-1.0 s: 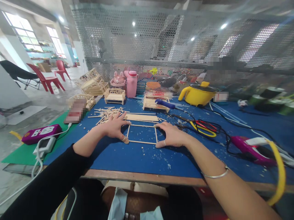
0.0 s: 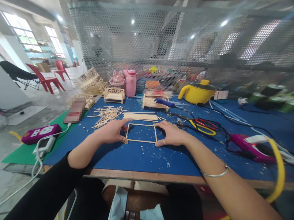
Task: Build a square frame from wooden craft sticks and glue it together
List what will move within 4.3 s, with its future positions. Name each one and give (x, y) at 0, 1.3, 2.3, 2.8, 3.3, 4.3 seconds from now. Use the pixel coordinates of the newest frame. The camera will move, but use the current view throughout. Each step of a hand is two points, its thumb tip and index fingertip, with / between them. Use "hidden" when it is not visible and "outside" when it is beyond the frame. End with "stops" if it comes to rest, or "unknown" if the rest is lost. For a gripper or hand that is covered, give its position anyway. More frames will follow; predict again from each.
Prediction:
right hand: (171, 149)/(169, 130) (181, 120)/(182, 121) (148, 144)/(145, 144) (153, 127)/(152, 126) (149, 127)/(148, 128) (169, 109)/(171, 115)

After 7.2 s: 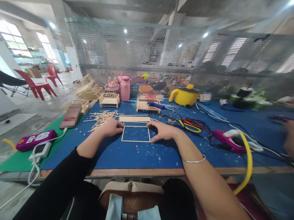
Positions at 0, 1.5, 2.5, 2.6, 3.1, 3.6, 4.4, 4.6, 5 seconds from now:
left hand: (138, 133)/(141, 133) (137, 133)/(141, 127) (142, 130)/(139, 130) (142, 130)/(139, 130) (142, 125)/(140, 129) (143, 130)/(142, 131) (138, 119)/(135, 123) (138, 122)/(139, 121) (141, 128)/(144, 122)
right hand: (168, 146)/(163, 132) (167, 149)/(162, 131) (167, 149)/(162, 129) (167, 149)/(162, 129) (167, 149)/(163, 129) (166, 139)/(165, 122) (172, 114)/(174, 124) (163, 130)/(163, 128) (163, 131)/(162, 132)

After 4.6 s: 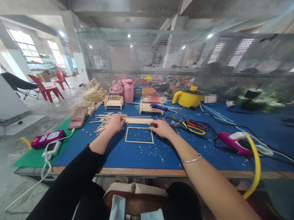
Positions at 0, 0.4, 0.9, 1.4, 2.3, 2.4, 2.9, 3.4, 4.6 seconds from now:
left hand: (142, 123)/(142, 122) (145, 130)/(148, 123) (144, 129)/(148, 125) (143, 129)/(148, 125) (144, 130)/(149, 124) (144, 130)/(148, 123) (144, 131)/(147, 125) (146, 129)/(147, 125) (143, 126)/(145, 123)
right hand: (165, 131)/(166, 130) (166, 133)/(165, 133) (166, 132)/(165, 133) (165, 132)/(165, 133) (166, 133)/(166, 133) (166, 133)/(165, 132) (172, 129)/(171, 129) (172, 130)/(170, 131) (170, 134)/(166, 134)

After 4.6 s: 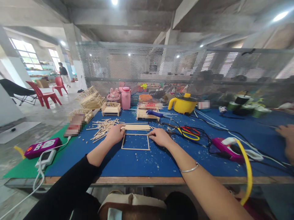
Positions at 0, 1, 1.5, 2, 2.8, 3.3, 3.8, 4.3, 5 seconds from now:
scissors with yellow and red handles: (186, 131) (186, 131) (186, 131) (186, 131) (186, 131) (186, 131) (180, 129) (183, 126) (188, 126)
left hand: (140, 133)/(142, 129) (142, 133)/(142, 132) (142, 134)/(143, 133) (142, 134)/(143, 133) (143, 138)/(145, 134) (142, 136)/(146, 135) (142, 137)/(147, 135) (144, 138)/(146, 135) (140, 155)/(141, 151)
right hand: (166, 140)/(163, 140) (176, 130)/(174, 130) (188, 129)/(187, 133) (194, 152)/(196, 154) (190, 149)/(187, 146) (185, 132)/(181, 132) (198, 134)/(194, 131) (206, 132)/(201, 130) (201, 144)/(193, 137)

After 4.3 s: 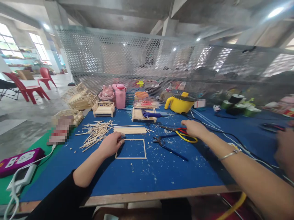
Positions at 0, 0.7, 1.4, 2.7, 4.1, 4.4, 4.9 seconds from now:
scissors with yellow and red handles: (181, 131) (188, 136) (177, 165) (176, 158) (170, 144) (170, 145) (176, 151)
left hand: (139, 143)/(140, 140) (133, 166)/(135, 160) (153, 162)/(154, 161) (155, 160)/(155, 165) (156, 160)/(155, 165) (155, 160)/(155, 165) (139, 145)/(139, 143)
right hand: (203, 134)/(198, 131) (198, 150)/(191, 141) (200, 184)/(186, 166) (194, 173)/(181, 163) (189, 161)/(179, 152) (188, 162)/(180, 152) (200, 167)/(189, 155)

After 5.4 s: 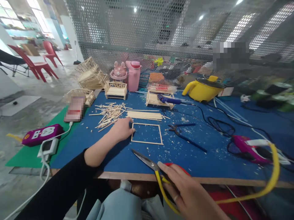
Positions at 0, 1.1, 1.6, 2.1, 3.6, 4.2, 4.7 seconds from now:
scissors with yellow and red handles: (158, 170) (148, 165) (148, 165) (152, 169) (187, 153) (180, 144) (193, 139)
left hand: (150, 132)/(149, 126) (144, 126)/(146, 124) (144, 126)/(147, 124) (149, 129)/(148, 123) (155, 127)/(156, 127) (154, 127)/(155, 128) (155, 123)/(154, 123)
right hand: (187, 184)/(173, 166) (169, 178)/(165, 163) (169, 178)/(166, 163) (175, 187)/(170, 168) (208, 163)/(201, 151) (201, 152)/(193, 142) (213, 150)/(210, 140)

